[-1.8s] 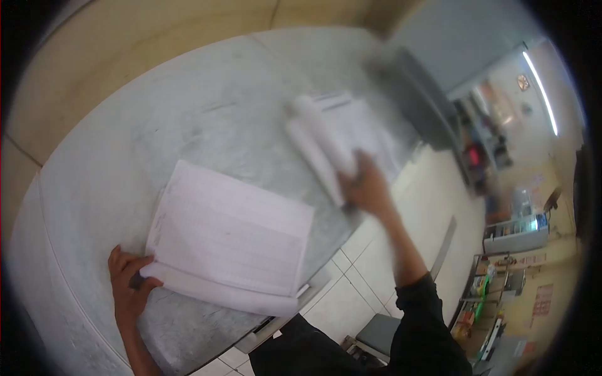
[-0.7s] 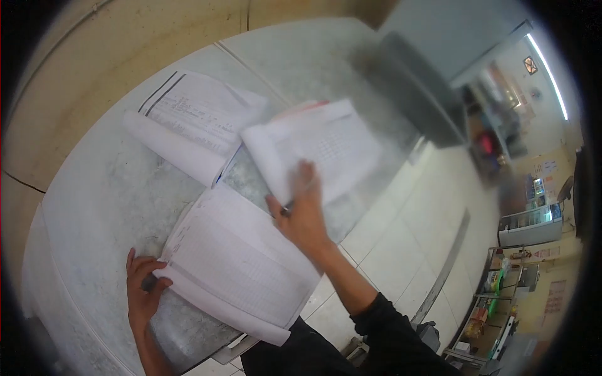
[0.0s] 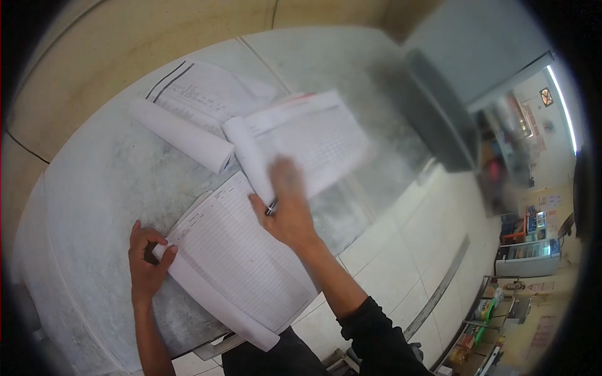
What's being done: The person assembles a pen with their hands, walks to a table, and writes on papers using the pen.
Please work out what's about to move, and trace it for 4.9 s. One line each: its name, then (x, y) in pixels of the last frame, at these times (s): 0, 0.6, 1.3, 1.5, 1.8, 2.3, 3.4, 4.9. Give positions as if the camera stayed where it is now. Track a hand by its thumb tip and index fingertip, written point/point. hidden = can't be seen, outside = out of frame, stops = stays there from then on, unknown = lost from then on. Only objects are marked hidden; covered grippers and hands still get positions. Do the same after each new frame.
black pen: (272, 207) (287, 183) (196, 253) (199, 258) stops
grid-ruled paper pad: (240, 261) (220, 263) (209, 256) stops
left hand: (173, 247)/(162, 244) (168, 255)/(167, 244) (162, 258)/(165, 244) stops
right hand: (256, 196)/(274, 167) (261, 193)/(285, 159) (180, 253)/(177, 247) (182, 256)/(178, 249) (181, 257)/(175, 248) (184, 257)/(176, 249) (181, 257)/(175, 250) (185, 253)/(178, 247)

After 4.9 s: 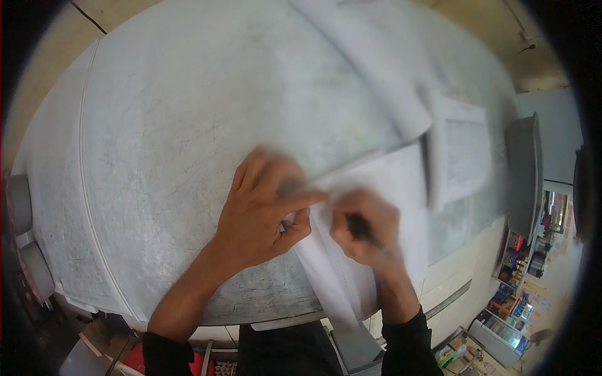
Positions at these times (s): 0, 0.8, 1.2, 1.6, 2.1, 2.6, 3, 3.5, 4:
black pen: (365, 232) (365, 231) (361, 232) (365, 234) (386, 221) (381, 231) (371, 238) (369, 237) (363, 240)
left hand: (294, 213)/(316, 200) (294, 213)/(318, 198) (295, 214)/(318, 198) (295, 214)/(319, 197) (295, 218)/(318, 201) (299, 227)/(321, 206) (299, 228)/(312, 212) stops
right hand: (336, 215)/(338, 207) (336, 214)/(339, 207) (335, 213)/(338, 206) (338, 215)/(340, 208) (347, 201)/(351, 194) (345, 217)/(349, 210) (343, 228)/(344, 219) (340, 227)/(340, 217) (335, 227)/(338, 220)

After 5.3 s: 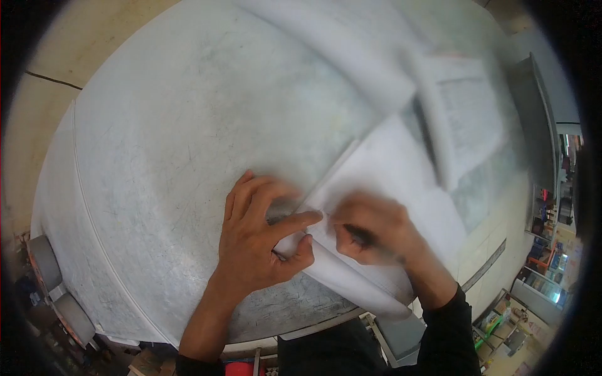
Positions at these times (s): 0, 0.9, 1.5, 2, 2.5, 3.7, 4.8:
black pen: (367, 240) (368, 240) (370, 240) (371, 239) (387, 238) (405, 214) (398, 217)
left hand: (295, 241)/(313, 221) (298, 241)/(313, 221) (295, 240)/(311, 221) (296, 242)/(315, 218) (296, 241)/(316, 216) (293, 249)/(320, 212) (298, 243)/(326, 201)
right hand: (340, 229)/(342, 222) (340, 228)/(343, 222) (342, 229)/(345, 222) (342, 225)/(345, 219) (351, 220)/(354, 214) (371, 219)/(370, 211) (361, 219)/(367, 211)

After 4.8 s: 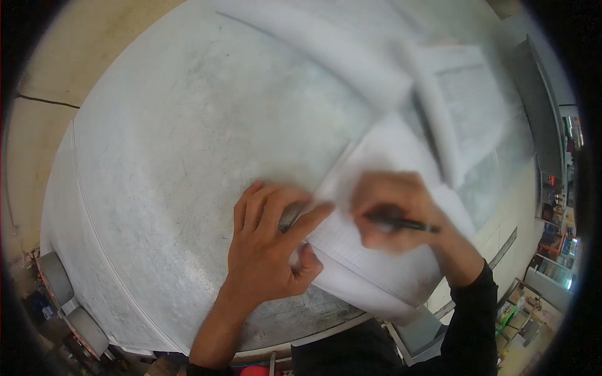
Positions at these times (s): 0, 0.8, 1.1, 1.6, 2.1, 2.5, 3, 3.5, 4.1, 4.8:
black pen: (400, 222) (393, 224) (393, 223) (391, 224) (394, 224) (398, 224) (394, 224) (398, 222) (398, 224) (418, 190)
right hand: (361, 226)/(365, 218) (352, 219)/(359, 214) (354, 219)/(360, 214) (351, 220)/(359, 215) (353, 219)/(363, 215) (357, 220)/(366, 214) (355, 219)/(366, 214) (358, 218)/(367, 213) (360, 217)/(369, 214) (372, 191)/(379, 187)

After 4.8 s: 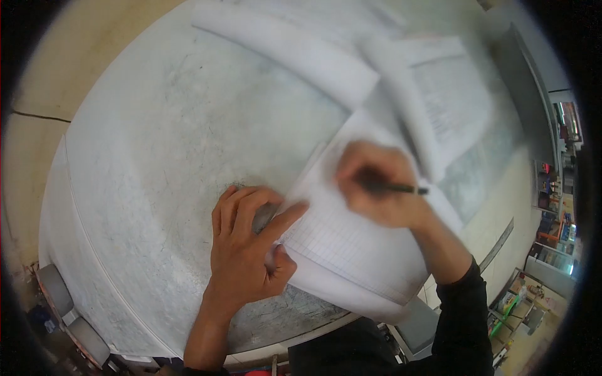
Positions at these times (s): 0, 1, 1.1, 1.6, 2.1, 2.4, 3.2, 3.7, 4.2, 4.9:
black pen: (389, 186) (379, 190) (376, 193) (381, 194) (390, 197) (378, 203) (380, 204) (380, 203) (378, 204) (375, 205)
left hand: (274, 258)/(298, 210) (280, 212)/(303, 193) (281, 212)/(303, 192) (286, 211)/(308, 191) (293, 208)/(304, 182) (295, 208)/(308, 191) stops
right hand: (341, 190)/(348, 185) (343, 205)/(349, 197) (341, 206)/(347, 199) (340, 198)/(343, 193) (343, 198)/(339, 190) (339, 205)/(333, 197) (339, 206)/(336, 198) (338, 205)/(337, 199) stops

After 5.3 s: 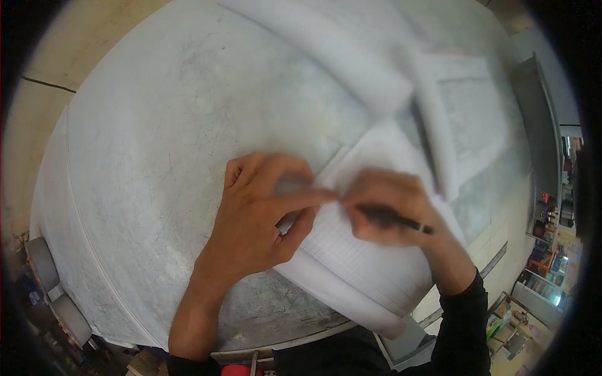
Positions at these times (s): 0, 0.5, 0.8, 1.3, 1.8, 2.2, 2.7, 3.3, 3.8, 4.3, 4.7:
left hand: (307, 213)/(325, 200) (308, 214)/(327, 201) (307, 214)/(328, 200) (306, 215)/(331, 200) (301, 214)/(330, 198) (302, 216)/(330, 199) (302, 214)/(331, 198) (303, 215)/(335, 193) stops
right hand: (351, 213)/(352, 206) (354, 214)/(356, 208) (355, 211)/(357, 206) (356, 212)/(358, 207) (357, 208)/(360, 205) (358, 211)/(360, 207) (357, 208)/(359, 205) (362, 206)/(363, 202) stops

